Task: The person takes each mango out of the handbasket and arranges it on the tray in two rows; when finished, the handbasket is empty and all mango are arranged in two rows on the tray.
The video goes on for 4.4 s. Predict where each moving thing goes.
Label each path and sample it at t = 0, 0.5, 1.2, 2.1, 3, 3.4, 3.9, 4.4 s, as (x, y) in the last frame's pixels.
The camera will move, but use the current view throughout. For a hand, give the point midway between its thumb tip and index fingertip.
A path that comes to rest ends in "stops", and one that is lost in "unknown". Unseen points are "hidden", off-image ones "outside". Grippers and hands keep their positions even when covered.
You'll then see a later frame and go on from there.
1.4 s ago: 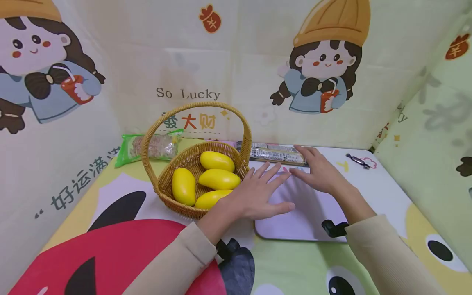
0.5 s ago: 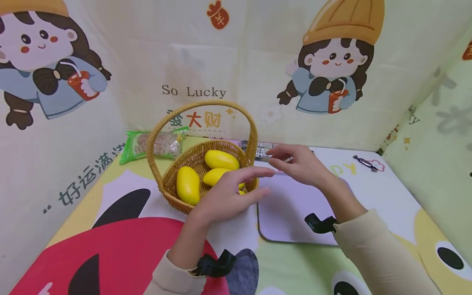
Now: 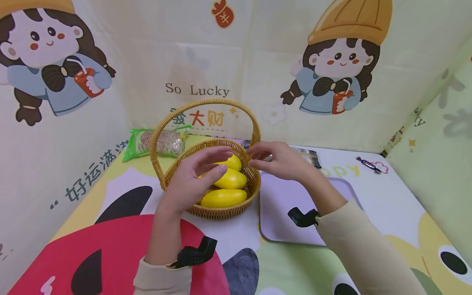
yellow mango: (230, 179) (230, 179) (230, 179) (230, 179) (226, 178) (224, 178) (221, 173) (224, 167)
left hand: (227, 160) (193, 155) (143, 145) (175, 175) (169, 179) stops
right hand: (248, 161) (229, 159) (219, 159) (213, 167) (218, 181) (217, 179) (214, 172) (215, 166)

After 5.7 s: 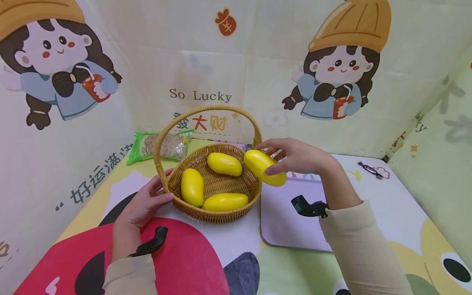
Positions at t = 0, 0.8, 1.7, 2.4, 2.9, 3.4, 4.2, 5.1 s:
yellow mango: (265, 168) (287, 177) (285, 189) (281, 192) (278, 190) (278, 190) (270, 187) (270, 187)
right hand: (261, 161) (281, 169) (277, 185) (271, 184) (273, 182) (274, 181) (275, 179) (251, 169)

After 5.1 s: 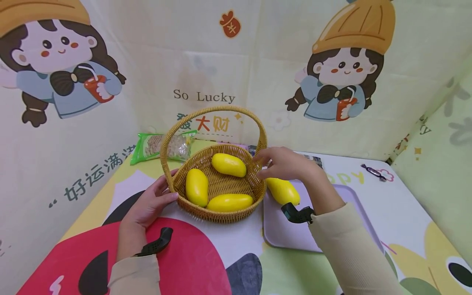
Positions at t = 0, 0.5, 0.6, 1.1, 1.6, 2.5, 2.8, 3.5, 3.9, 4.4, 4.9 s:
yellow mango: (230, 202) (230, 202) (230, 202) (230, 202) (230, 202) (232, 201) (231, 201) (230, 194) (232, 187) (240, 177) (257, 171)
right hand: (255, 170) (233, 175) (230, 175) (220, 181) (214, 202) (219, 207) (217, 207) (216, 196) (217, 188) (225, 174) (243, 168)

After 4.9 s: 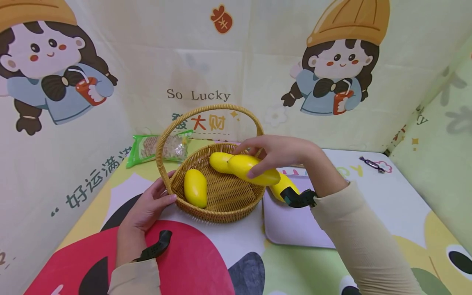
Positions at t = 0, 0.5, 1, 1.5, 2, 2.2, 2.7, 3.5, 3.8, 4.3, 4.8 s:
yellow mango: (254, 170) (274, 166) (294, 166) (317, 171) (330, 181) (331, 184) (329, 188) (331, 188) (327, 189) (322, 189) (322, 189)
right hand: (239, 167) (262, 161) (283, 160) (305, 165) (320, 174) (321, 177) (320, 183) (322, 183) (321, 183) (321, 182) (315, 171)

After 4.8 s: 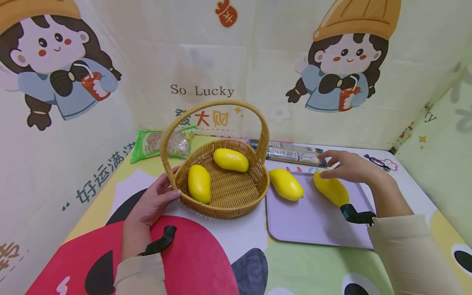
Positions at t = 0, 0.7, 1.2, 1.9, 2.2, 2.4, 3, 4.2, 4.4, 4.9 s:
right hand: (320, 169) (303, 160) (294, 158) (268, 160) (252, 164) (243, 167) (226, 171) (209, 181) (207, 183) (199, 181)

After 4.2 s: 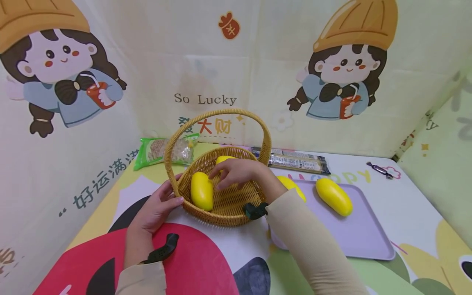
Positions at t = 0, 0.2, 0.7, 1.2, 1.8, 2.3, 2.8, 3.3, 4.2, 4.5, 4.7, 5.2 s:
yellow mango: (201, 191) (201, 191) (199, 191) (202, 194) (204, 198) (205, 199) (208, 198) (211, 195) (214, 192) (213, 190) (213, 189) (216, 184)
right hand: (211, 187) (209, 189) (201, 187) (193, 189) (193, 199) (195, 199) (197, 197) (201, 192) (204, 190) (203, 188) (202, 186) (207, 181)

